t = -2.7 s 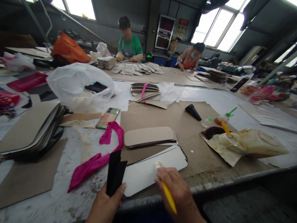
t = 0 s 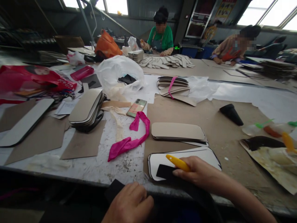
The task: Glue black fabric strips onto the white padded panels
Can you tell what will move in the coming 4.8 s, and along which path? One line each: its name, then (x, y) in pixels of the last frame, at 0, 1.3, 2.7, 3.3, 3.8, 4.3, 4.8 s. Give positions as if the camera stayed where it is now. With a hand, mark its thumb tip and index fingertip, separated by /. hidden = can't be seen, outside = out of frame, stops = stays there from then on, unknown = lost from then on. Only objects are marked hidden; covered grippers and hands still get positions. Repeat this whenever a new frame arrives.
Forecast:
yellow-handled glue brush: (181, 164) (208, 162) (232, 155) (242, 157) (241, 160) (230, 163) (229, 162)
bunch of black fabric strips: (117, 193) (127, 177) (129, 177) (127, 165) (129, 161) (127, 160) (128, 157)
black fabric strip: (186, 185) (181, 168) (185, 164) (188, 163) (181, 164) (171, 163) (172, 164)
white padded panel: (185, 163) (185, 163) (189, 164) (192, 165) (184, 166) (174, 165) (176, 166)
left hand: (144, 197)/(148, 206) (146, 182)/(151, 183) (151, 185)/(153, 184) (142, 163)/(145, 163) (144, 163)/(140, 169) (143, 162)/(136, 162) (144, 162)/(138, 162)
right hand: (175, 172)/(184, 179) (205, 165)/(204, 169) (226, 155)/(226, 159) (221, 156)/(222, 164) (219, 157)/(218, 162) (210, 158)/(212, 165) (211, 158)/(214, 165)

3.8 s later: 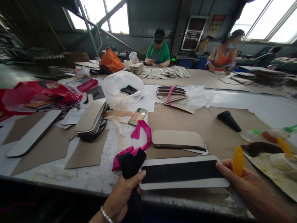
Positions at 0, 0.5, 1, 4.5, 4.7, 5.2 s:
yellow-handled glue brush: (238, 166) (228, 170) (227, 168) hidden (202, 170) (187, 177)
bunch of black fabric strips: (132, 168) (130, 168) (131, 165) (143, 165) (141, 165) (139, 167)
black fabric strip: (182, 172) (172, 171) (173, 172) (178, 137) stops
white padded panel: (184, 173) (175, 172) (176, 173) (178, 138) stops
left hand: (146, 170)/(142, 177) (145, 170)/(138, 170) (146, 170)/(140, 170) (154, 166)/(147, 179) (152, 165)/(145, 177) (151, 170)/(146, 181)
right hand: (217, 164)/(217, 169) (209, 165)/(212, 172) (210, 165)/(213, 172) unknown

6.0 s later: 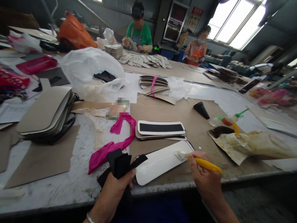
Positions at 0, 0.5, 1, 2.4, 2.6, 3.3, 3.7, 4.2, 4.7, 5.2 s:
yellow-handled glue brush: (200, 162) (193, 169) (185, 181) (199, 161) (194, 172) (217, 164) (161, 176) (174, 173) (192, 175) (191, 173)
bunch of black fabric strips: (121, 168) (122, 168) (123, 168) (122, 169) (121, 168) (119, 165) (122, 183) (135, 190) (142, 199) (118, 177)
black fabric strip: hidden hidden hidden hidden hidden hidden (143, 170) (157, 174) (172, 179) (188, 195)
left hand: (137, 168)/(131, 183) (138, 168)/(132, 183) (139, 168)/(133, 184) (139, 168)/(133, 184) (137, 169)/(132, 184) (135, 167)/(130, 180) (138, 182)/(140, 205) (158, 190)/(159, 203) (163, 202)/outside (138, 176)/(134, 177)
right hand: (191, 157)/(190, 157) (189, 162)/(186, 160) (176, 174)/(172, 171) (191, 159)/(189, 158) (182, 168)/(178, 169) (205, 157)/(201, 155) (150, 179)/(149, 179) (158, 171)/(162, 183) (176, 170)/(172, 170) (180, 183)/(184, 189)

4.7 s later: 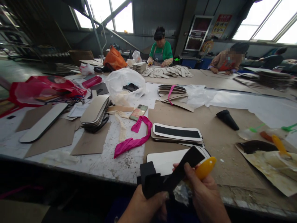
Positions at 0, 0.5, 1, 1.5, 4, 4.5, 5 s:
yellow-handled glue brush: (200, 173) (199, 172) (161, 156) (162, 153) hidden (206, 161) (203, 160)
bunch of black fabric strips: (151, 182) (134, 163) (136, 157) (137, 155) stops
black fabric strip: (179, 173) (193, 192) (172, 172) (172, 163) hidden (171, 164) (172, 162)
white padded panel: (175, 162) (175, 162) (175, 162) (175, 162) (155, 152) (171, 164) (172, 162)
left hand: (168, 189)/(165, 210) (149, 166)/(146, 168) (149, 160)/(147, 163) (148, 159)/(146, 162) (144, 157)/(143, 160) unknown
right hand: (183, 165)/(181, 168) (185, 177)/(191, 187) (160, 159)/(163, 164) (160, 157)/(162, 161) unknown

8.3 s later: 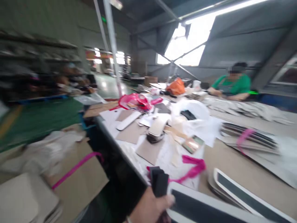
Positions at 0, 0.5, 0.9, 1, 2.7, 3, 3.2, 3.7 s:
bunch of black fabric strips: (159, 182) (172, 190) (192, 188) (197, 188) hidden hidden hidden (230, 167)
black fabric strip: (211, 214) outside outside outside hidden hidden hidden hidden
white padded panel: (211, 211) outside outside outside hidden hidden outside (276, 215)
left hand: (178, 199)/(175, 206) (194, 211)/(185, 213) unknown

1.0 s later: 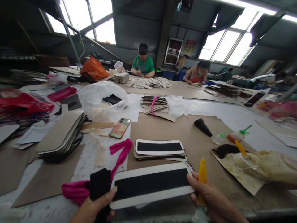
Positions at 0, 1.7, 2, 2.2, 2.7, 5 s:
yellow-handled glue brush: (203, 181) (271, 214) outside (240, 195) (193, 153) (241, 173)
bunch of black fabric strips: (100, 186) hidden hidden hidden (136, 135) (122, 187)
white padded panel: (152, 185) (200, 175) (207, 177) (182, 163) (161, 148) (159, 148)
right hand: (186, 175)/(187, 182) (234, 174)/(227, 168) (239, 178)/(230, 172) (224, 166)/(214, 160) (193, 146)/(187, 143) (234, 164)/(223, 168)

